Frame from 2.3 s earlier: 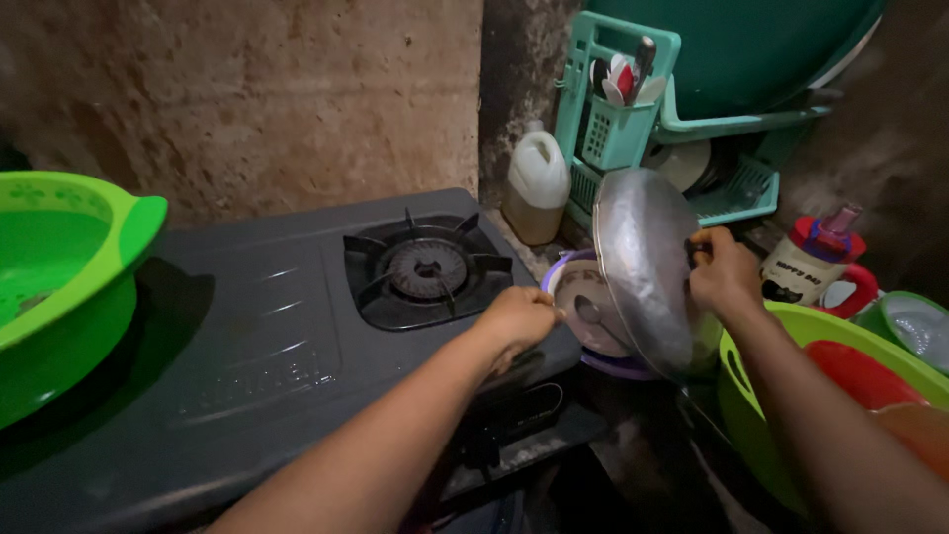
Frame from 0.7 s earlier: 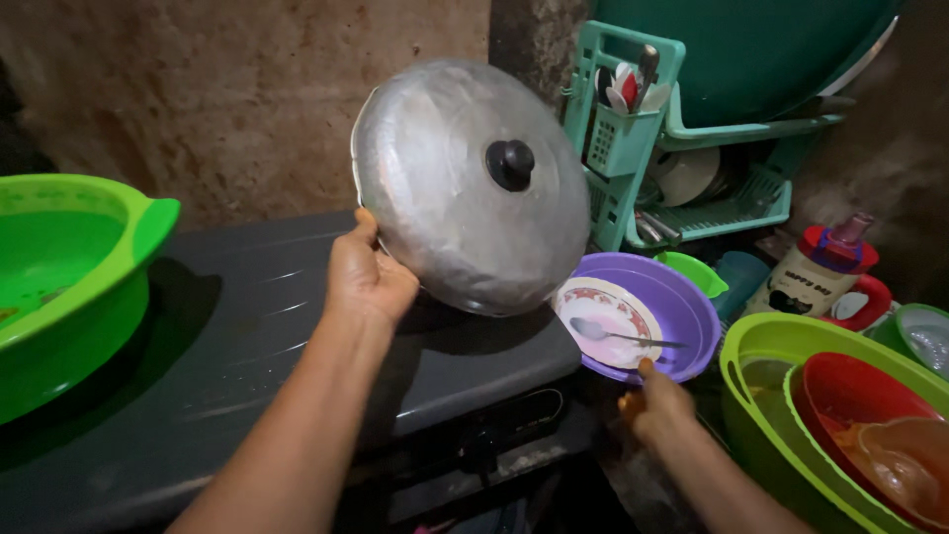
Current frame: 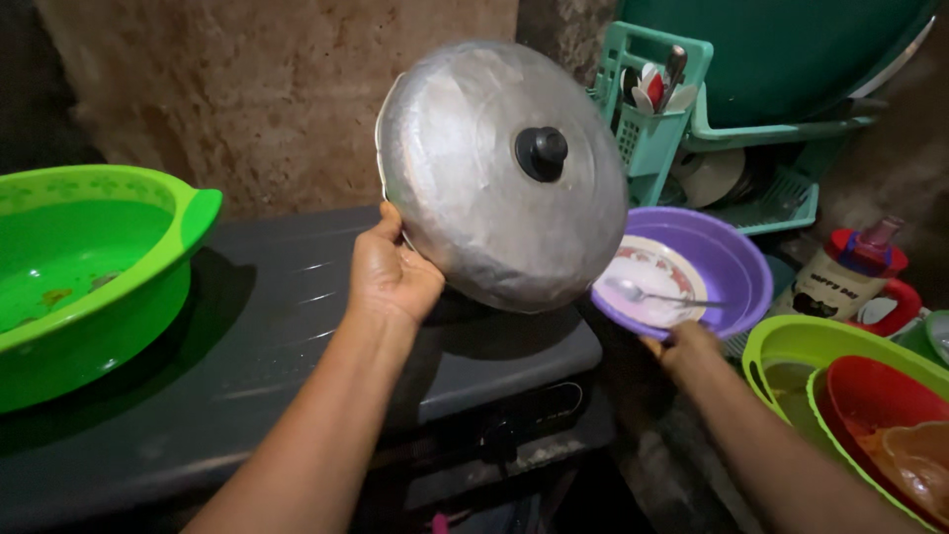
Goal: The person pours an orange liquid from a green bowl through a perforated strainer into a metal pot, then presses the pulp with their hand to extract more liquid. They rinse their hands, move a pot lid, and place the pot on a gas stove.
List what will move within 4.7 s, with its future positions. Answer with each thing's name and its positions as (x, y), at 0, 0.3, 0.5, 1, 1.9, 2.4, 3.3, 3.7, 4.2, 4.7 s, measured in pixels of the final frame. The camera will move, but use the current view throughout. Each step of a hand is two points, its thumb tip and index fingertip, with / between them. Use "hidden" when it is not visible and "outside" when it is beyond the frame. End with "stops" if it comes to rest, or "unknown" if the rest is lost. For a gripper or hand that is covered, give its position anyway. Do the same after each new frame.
aluminium pot lid with black knob: (501, 175) (526, 154) (577, 153) (703, 196) (704, 192) (760, 243) (727, 267) (712, 279) (714, 286) (727, 278)
purple basin with plate and spoon: (682, 276) (731, 234) (808, 252) outside (918, 318) (936, 307) stops
left hand: (390, 201)/(416, 186) (410, 191)/(437, 174) (455, 182)/(484, 168) (573, 207)/(597, 200) (584, 206)/(607, 198) (627, 267)/(665, 260) (593, 291)/(609, 300) (595, 294)/(613, 302) (601, 299)/(619, 306) (590, 311)/(578, 298)
right hand: (672, 322)/(673, 309) (726, 292)/(729, 276) (807, 313)/(804, 299) outside (928, 378)/(887, 378) (929, 301)/(899, 285) (770, 260)/(782, 259) (726, 292)/(730, 292) (731, 308)/(716, 313) (661, 335)/(666, 324)

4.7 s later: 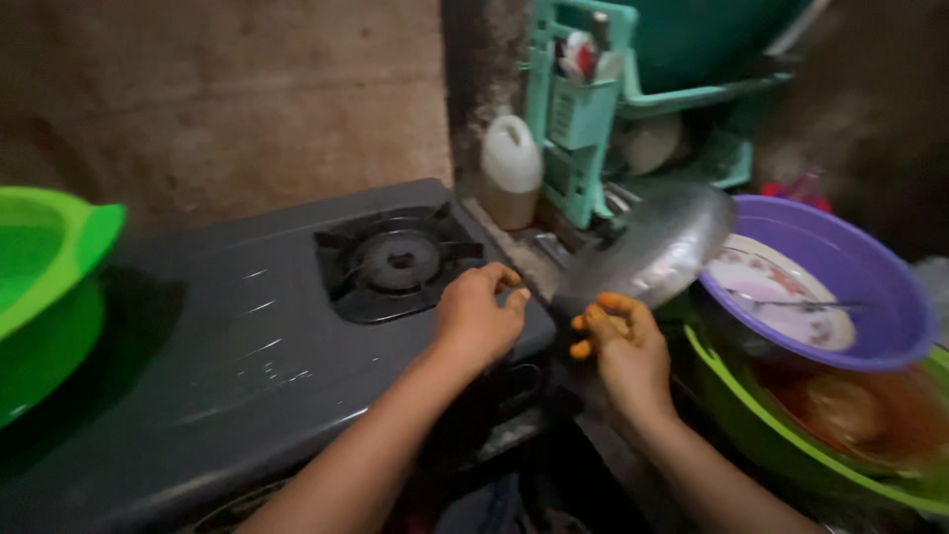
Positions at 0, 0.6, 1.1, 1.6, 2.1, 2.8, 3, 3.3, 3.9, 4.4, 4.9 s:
green bowl with flower print: (27, 297) (27, 297) outside outside outside hidden hidden hidden hidden hidden hidden
left hand: (521, 295)/(509, 282) outside outside outside outside unknown
right hand: (592, 312)/(597, 299) (341, 309)/(336, 328) (110, 279)/(176, 280) outside outside outside outside outside unknown

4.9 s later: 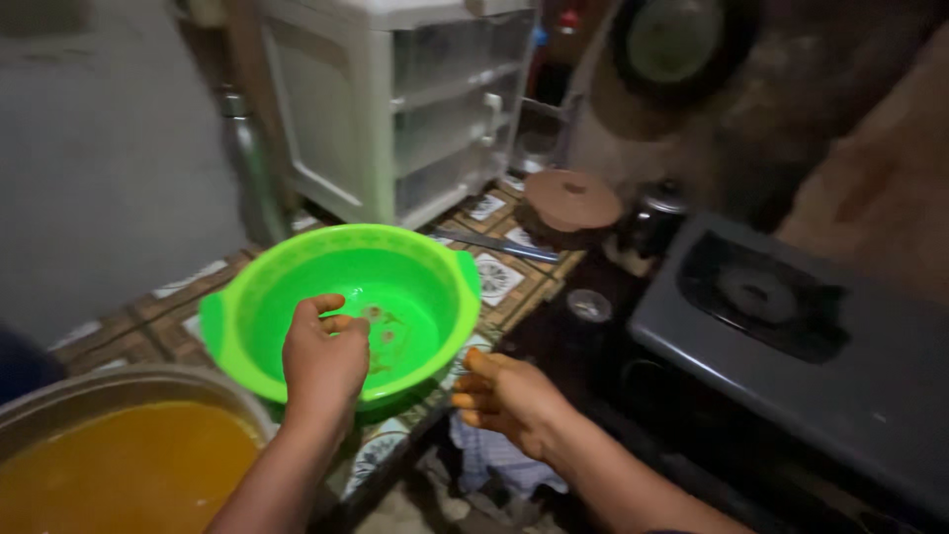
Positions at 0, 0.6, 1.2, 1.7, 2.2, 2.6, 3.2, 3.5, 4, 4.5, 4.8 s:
left hand: (361, 320)/(340, 301) (646, 347)/(640, 321) outside outside outside outside (849, 471)/(768, 400) (613, 448)/(551, 382) (181, 475)/(155, 441) outside outside
right hand: (474, 353)/(460, 368) (808, 402)/(762, 410) outside outside outside outside outside/(945, 483) (691, 478)/(696, 417) (344, 480)/(351, 451) (246, 425)/(250, 436) (209, 409)/(226, 415)

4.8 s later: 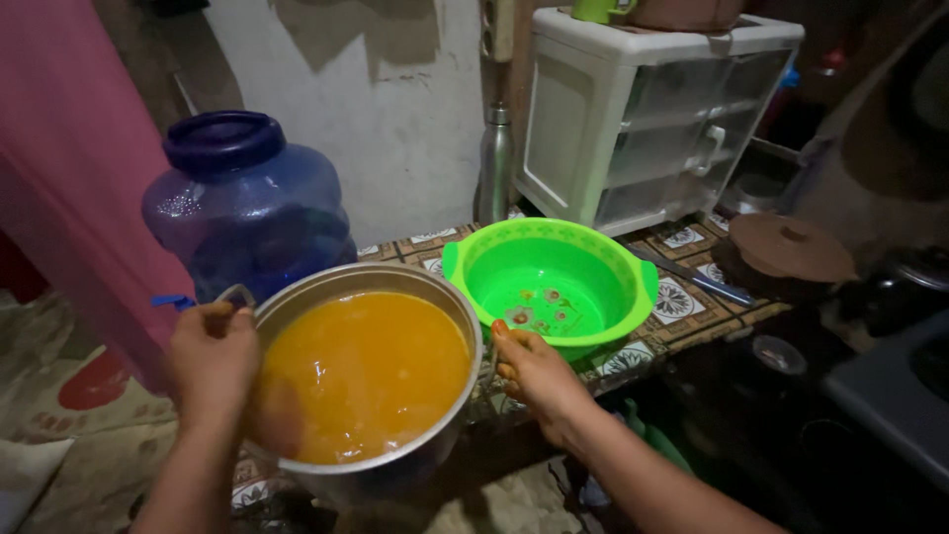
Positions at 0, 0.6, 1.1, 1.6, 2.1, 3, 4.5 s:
metal pot of orange liquid: (363, 371) (372, 376) (368, 385) (363, 386) (361, 388) (528, 440) outside
left hand: (243, 308)/(226, 308) (230, 300)/(227, 317) (249, 301)/(270, 305) (217, 292)/(240, 304) (218, 289)/(247, 300) (415, 276)/(444, 307) outside
right hand: (495, 328)/(491, 340) (475, 332)/(485, 328) (489, 332)/(492, 322) (484, 326)/(485, 315) (478, 327)/(488, 314) (767, 473)/(785, 444) unknown

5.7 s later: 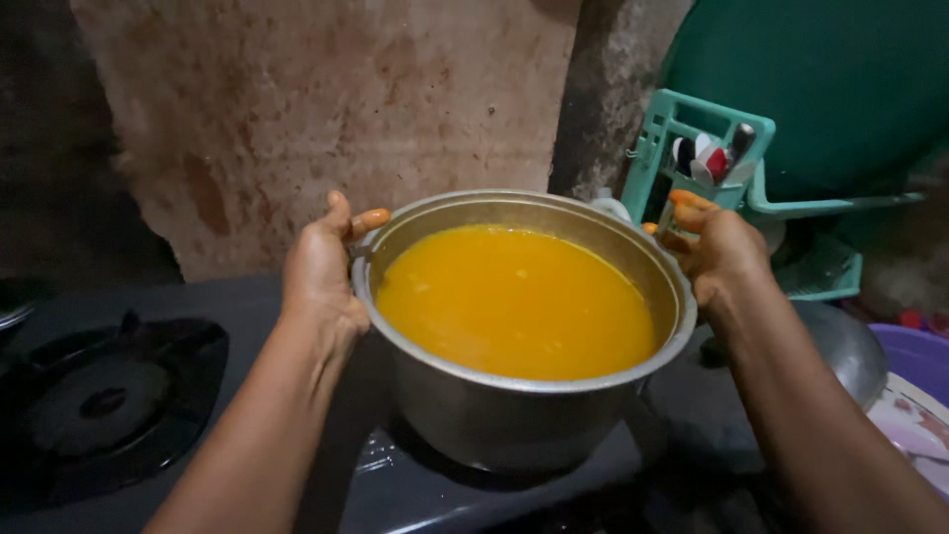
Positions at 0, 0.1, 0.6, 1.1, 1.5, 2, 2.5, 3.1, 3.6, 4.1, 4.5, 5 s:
metal pot of orange liquid: (519, 314) (516, 300) (513, 274) (515, 273) (514, 274) (509, 268) (511, 269) (511, 269) (503, 275) (504, 274) (501, 271) (492, 256)
left hand: (331, 191)/(381, 216) (333, 181)/(381, 207) (349, 167)/(391, 191) (359, 166)/(397, 187) (362, 165)/(397, 185) (411, 206)/(348, 184) (473, 266)/(466, 259) (467, 279)/(462, 263) (465, 287)/(460, 277) (462, 291)/(455, 279) (458, 293)/(441, 265) (454, 359)/(408, 298)
right hand: (686, 205)/(670, 188) (683, 199)/(667, 183) (656, 186)/(643, 170) (651, 190)/(637, 176) (651, 184)/(638, 196) (638, 208)/(686, 173) (697, 330)/(705, 314) (705, 354)/(752, 298) (612, 415)/(632, 298) (614, 429)/(636, 310) (611, 438)/(633, 319) (608, 429)/(642, 312)

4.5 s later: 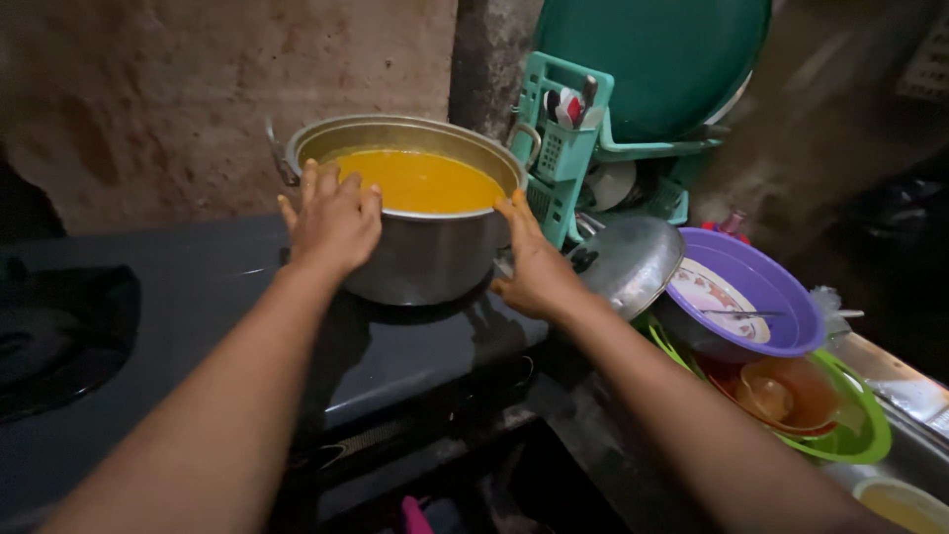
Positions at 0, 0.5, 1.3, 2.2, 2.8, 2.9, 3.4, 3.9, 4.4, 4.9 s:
left hand: (372, 192)/(356, 178) (374, 239)/(331, 200) (371, 428)/(342, 381) (426, 406)/(392, 395) (706, 366)/(707, 376) (720, 360)/(721, 374) (773, 334)/(740, 346) (766, 330)/(752, 337) (759, 331)/(744, 328) (752, 328)/(740, 326)
right hand: (493, 285)/(500, 198) (492, 285)/(509, 198) (549, 423)/(549, 386) (851, 353)/(860, 349) (846, 375)/(856, 378) (853, 372)/(862, 373) (885, 430)/(879, 422) (858, 406)/(867, 416) (854, 408)/(867, 422) (880, 408)/(874, 408)

